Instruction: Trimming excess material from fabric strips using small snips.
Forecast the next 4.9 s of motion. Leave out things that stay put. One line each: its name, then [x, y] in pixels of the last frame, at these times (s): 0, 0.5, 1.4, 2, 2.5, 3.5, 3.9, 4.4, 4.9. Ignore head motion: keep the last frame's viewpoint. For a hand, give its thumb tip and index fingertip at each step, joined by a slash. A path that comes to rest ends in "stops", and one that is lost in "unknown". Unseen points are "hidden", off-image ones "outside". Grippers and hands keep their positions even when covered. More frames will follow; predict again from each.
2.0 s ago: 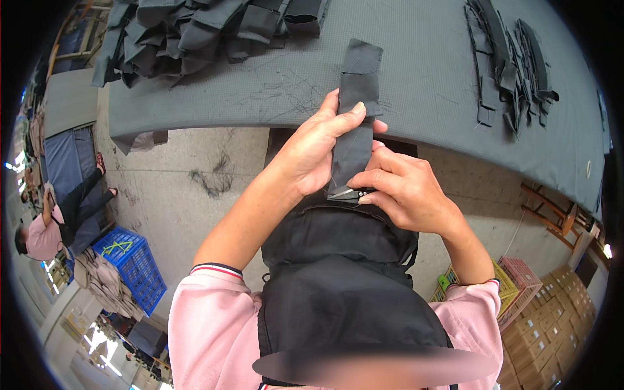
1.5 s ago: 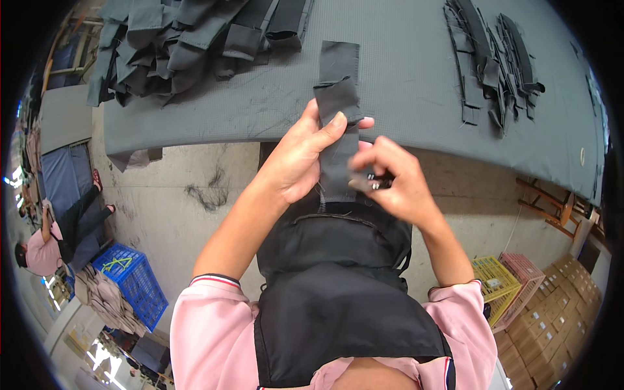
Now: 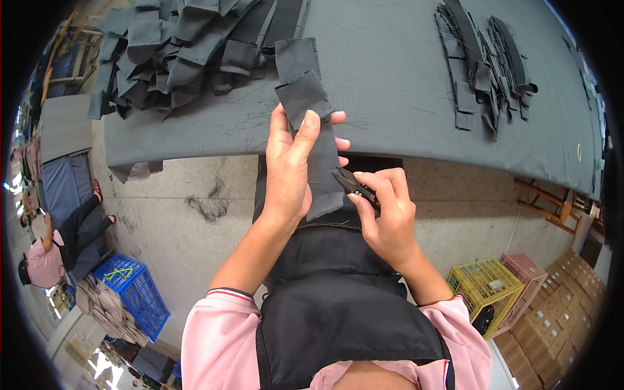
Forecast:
small black thread snips: [355, 186] [351, 189] [360, 188] [365, 191] [358, 190] [345, 205] [338, 224] [343, 208] [342, 210]
gray fabric strip with loops: [312, 130] [316, 128] [322, 124] [316, 131] [321, 132] [318, 134] [308, 136] [317, 144] [309, 146]
right hand: [355, 194]/[361, 173] [353, 197]/[358, 177] [353, 203]/[363, 178] [366, 202]/[370, 181] [367, 200]/[365, 182] [364, 208]/[354, 196] [351, 229]/[346, 218] [355, 218]/[354, 203] [348, 223]/[349, 203]

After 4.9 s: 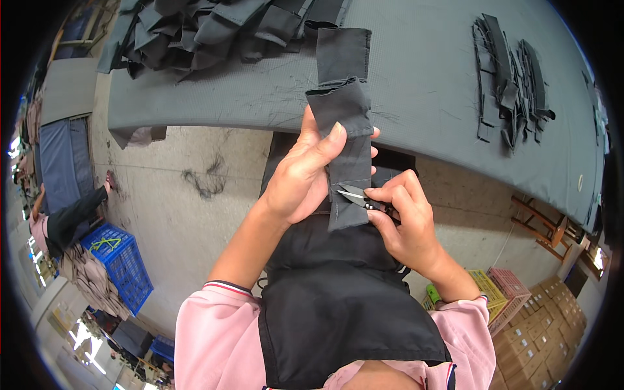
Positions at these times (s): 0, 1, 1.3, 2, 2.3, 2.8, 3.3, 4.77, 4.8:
small black thread snips: [364, 201] [359, 199] [354, 205] [365, 201] [363, 204] [369, 203] [393, 196] [364, 239] [380, 223]
gray fabric strip with loops: [347, 130] [347, 130] [345, 132] [343, 131] [344, 132] [344, 133] [355, 133] [338, 118] [339, 120]
left hand: [336, 121]/[348, 104] [335, 125]/[349, 108] [331, 123]/[347, 108] [331, 125]/[346, 109] [333, 125]/[348, 109] [330, 129]/[348, 111] [340, 129]/[353, 110] [310, 106]/[337, 88] [310, 106]/[339, 89]
right hand: [368, 215]/[373, 195] [365, 210]/[367, 189] [364, 214]/[366, 198] [365, 212]/[371, 193] [367, 215]/[370, 198] [367, 214]/[372, 196] [386, 209]/[396, 179] [354, 220]/[351, 222] [358, 212]/[358, 214]

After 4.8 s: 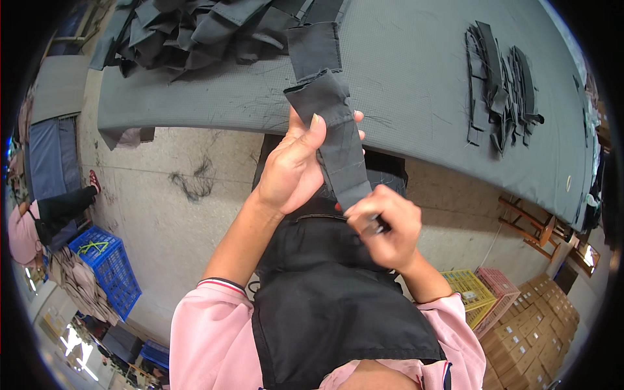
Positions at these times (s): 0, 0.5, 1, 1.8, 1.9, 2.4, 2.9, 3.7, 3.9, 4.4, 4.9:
small black thread snips: [374, 225] [369, 179] [377, 197] [357, 187] [356, 187] [359, 184] [375, 169] [418, 147] [419, 136] [392, 187] [388, 184]
gray fabric strip with loops: [334, 124] [339, 127] [318, 118] [309, 119] [308, 118] [308, 118] [341, 148] [355, 171] [366, 176] [334, 190] [337, 192]
left hand: [307, 110]/[334, 93] [314, 111]/[347, 103] [304, 114]/[318, 100] [275, 116]/[324, 111] [272, 115]/[322, 112] [273, 112]/[319, 108] [329, 143]/[336, 122] [353, 182]/[338, 155] [365, 201]/[353, 182] [346, 171]/[340, 158] [350, 174]/[336, 163]
right hand: [352, 214]/[353, 216] [358, 173]/[369, 168] [367, 200]/[379, 181] [356, 197]/[368, 178] [353, 197]/[366, 179] [356, 195]/[367, 178] [366, 163]/[371, 137] [395, 143]/[395, 146] [397, 136]/[392, 147] [381, 189]/[395, 169] [382, 189]/[392, 173]

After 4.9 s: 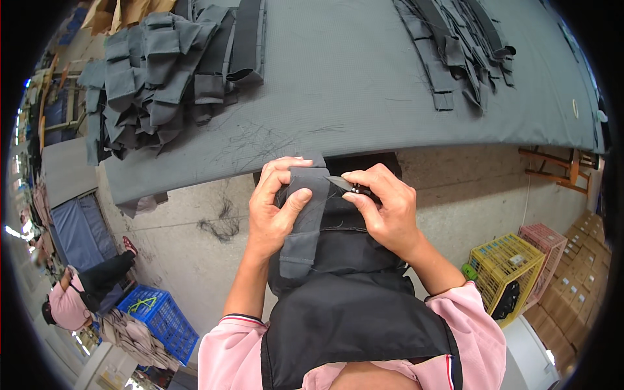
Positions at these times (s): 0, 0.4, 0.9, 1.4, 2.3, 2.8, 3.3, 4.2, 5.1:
small black thread snips: [351, 187] [351, 185] [338, 184] [368, 262] [367, 165] [349, 161] [336, 164] [352, 165] [344, 169]
gray fabric strip with loops: [305, 210] [309, 208] [314, 208] [306, 174] [307, 157] [310, 158] [310, 160] [315, 161] [319, 160]
left hand: [312, 190]/[298, 184] [318, 196]/[302, 189] [325, 198]/[306, 191] [289, 115]/[280, 141] [307, 157]/[306, 155] [312, 160]/[309, 160] [320, 164]/[315, 165] [325, 168]/[315, 168] [326, 166]/[316, 169]
right hand: [348, 194]/[351, 176] [346, 192]/[348, 173] [338, 192]/[337, 174] [342, 224]/[343, 210] [354, 171]/[364, 148] [348, 168]/[353, 149] [339, 171]/[341, 149] [348, 169]/[353, 152] [344, 174]/[349, 157]

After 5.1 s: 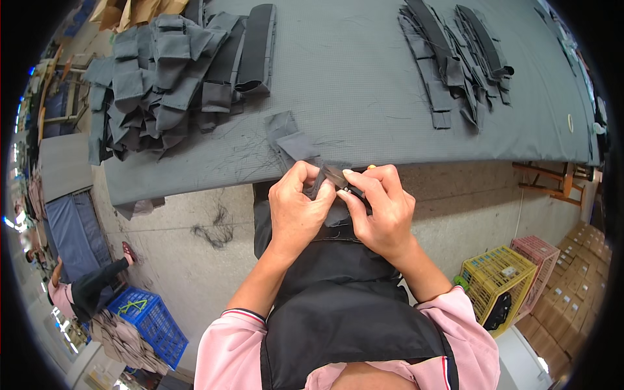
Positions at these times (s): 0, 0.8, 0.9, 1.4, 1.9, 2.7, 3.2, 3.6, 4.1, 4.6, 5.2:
small black thread snips: [346, 183] [391, 201] [359, 200] [377, 166] [364, 158] [352, 191] [348, 199] [339, 200] [344, 202] [340, 200] [339, 202]
gray fabric strip with loops: [322, 174] [315, 178] [320, 181] [332, 182] [326, 176] [318, 175] [321, 176] [325, 179] stops
left hand: [327, 180]/[318, 182] [312, 169]/[302, 188] [313, 169]/[306, 190] [331, 205]/[331, 178] [329, 184]/[321, 166] [311, 153]/[310, 163] [315, 155]/[314, 163] [320, 157]/[319, 164] stops
right hand: [345, 188]/[352, 172] [357, 197]/[360, 169] [348, 195]/[341, 170] [347, 172]/[352, 173] [339, 160]/[344, 167] [349, 197]/[351, 180] [351, 208]/[353, 191] [342, 207]/[348, 197] [352, 207]/[356, 195] [342, 208]/[347, 195] [343, 207]/[348, 195]

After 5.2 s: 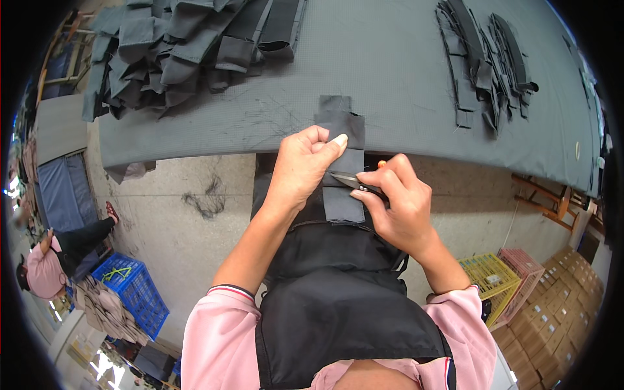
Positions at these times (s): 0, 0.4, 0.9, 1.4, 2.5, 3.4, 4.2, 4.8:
small black thread snips: [357, 184] [380, 183] [374, 220] [425, 145] [352, 204] [489, 58] [417, 141] [420, 131]
gray fabric strip with loops: [343, 161] [338, 157] [333, 149] [328, 144] [342, 131] [288, 9] stops
dark gray fabric strip: [472, 40] [472, 40] [472, 40] [472, 40] [472, 40] [468, 32] [373, 114] [390, 125]
left hand: [341, 138]/[338, 144] [340, 131]/[334, 137] [332, 125]/[328, 127] [297, 108]/[315, 113] [308, 99]/[328, 106] [215, 38]/[242, 3] [382, 124]/[381, 90] [367, 123]/[379, 100]
right hand: [360, 190]/[368, 179] [375, 188]/[385, 176] [371, 227]/[377, 209] [394, 143]/[391, 148] [345, 193]/[337, 168] [467, 56]/[484, 55] [392, 138]/[393, 111] [415, 133]/[417, 107]

